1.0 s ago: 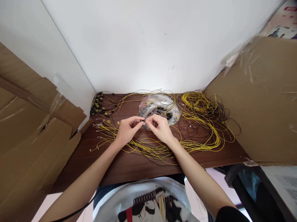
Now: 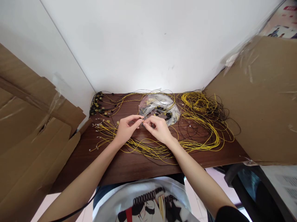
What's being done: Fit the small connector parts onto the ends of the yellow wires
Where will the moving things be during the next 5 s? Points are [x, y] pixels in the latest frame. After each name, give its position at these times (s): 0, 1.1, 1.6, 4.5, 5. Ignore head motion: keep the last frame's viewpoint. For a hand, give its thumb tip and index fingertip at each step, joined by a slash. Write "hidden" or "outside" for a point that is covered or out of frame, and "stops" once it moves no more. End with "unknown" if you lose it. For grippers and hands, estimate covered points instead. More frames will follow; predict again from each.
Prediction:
thin yellow wire: [143, 121] [149, 116] [147, 119] [149, 118] [150, 118]
right hand: [145, 123]/[144, 125] [153, 116]/[152, 117] [148, 119]/[146, 120] unknown

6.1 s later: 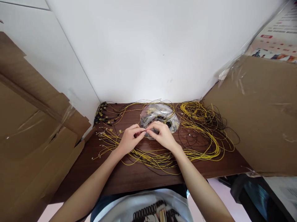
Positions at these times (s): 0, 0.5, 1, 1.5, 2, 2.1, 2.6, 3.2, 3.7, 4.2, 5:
right hand: [148, 130]/[147, 132] [155, 126]/[152, 127] [148, 131]/[146, 131] [151, 127]/[150, 127] [147, 130]/[147, 131] [147, 129]/[147, 131] [149, 128]/[149, 129] [152, 126]/[152, 127] [150, 128]/[150, 129] [148, 130]/[147, 131] [148, 130]/[147, 130]

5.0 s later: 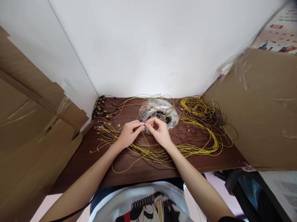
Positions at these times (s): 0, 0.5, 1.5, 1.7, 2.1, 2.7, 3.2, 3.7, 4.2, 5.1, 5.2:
right hand: [147, 124]/[146, 125] [151, 121]/[150, 122] [146, 125]/[145, 125] [149, 122]/[149, 122] [146, 125]/[145, 125] [147, 125]/[146, 125] [147, 125]/[146, 123] [149, 123]/[148, 124] [148, 123]/[147, 125] [155, 119]/[155, 120] [154, 119]/[154, 120]

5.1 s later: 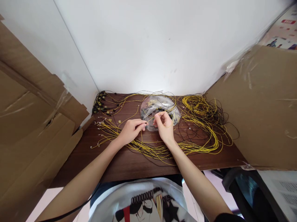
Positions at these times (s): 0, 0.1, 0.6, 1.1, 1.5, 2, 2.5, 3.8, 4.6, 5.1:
right hand: [156, 115]/[156, 117] [156, 115]/[156, 117] [151, 119]/[151, 122] [148, 121]/[150, 123] [147, 122]/[149, 123] [147, 122]/[149, 124] [149, 121]/[150, 123] [147, 122]/[147, 123] [150, 120]/[150, 123] [150, 119]/[151, 125]

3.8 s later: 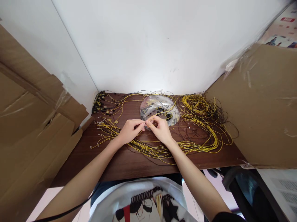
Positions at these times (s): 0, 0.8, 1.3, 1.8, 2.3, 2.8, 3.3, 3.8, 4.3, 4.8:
left hand: [145, 124]/[144, 132] [145, 125]/[145, 132] [146, 125]/[146, 131] [146, 125]/[145, 132] [146, 125]/[145, 133] [146, 125]/[145, 133] [146, 125]/[145, 133] [145, 125]/[146, 131] [144, 124]/[147, 126] [142, 123]/[147, 121]

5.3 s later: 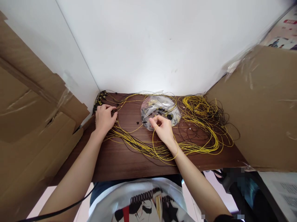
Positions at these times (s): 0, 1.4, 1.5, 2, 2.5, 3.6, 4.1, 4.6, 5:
thin yellow wire: [150, 119] [165, 117] [165, 118] [166, 115] [165, 116] [162, 115] stops
right hand: [151, 119]/[151, 124] [178, 111]/[172, 119] [179, 111]/[173, 119] [176, 110]/[170, 118] [176, 110]/[169, 118] [169, 111]/[162, 119] [167, 111]/[161, 119] [166, 111]/[160, 120] [164, 111]/[160, 120]

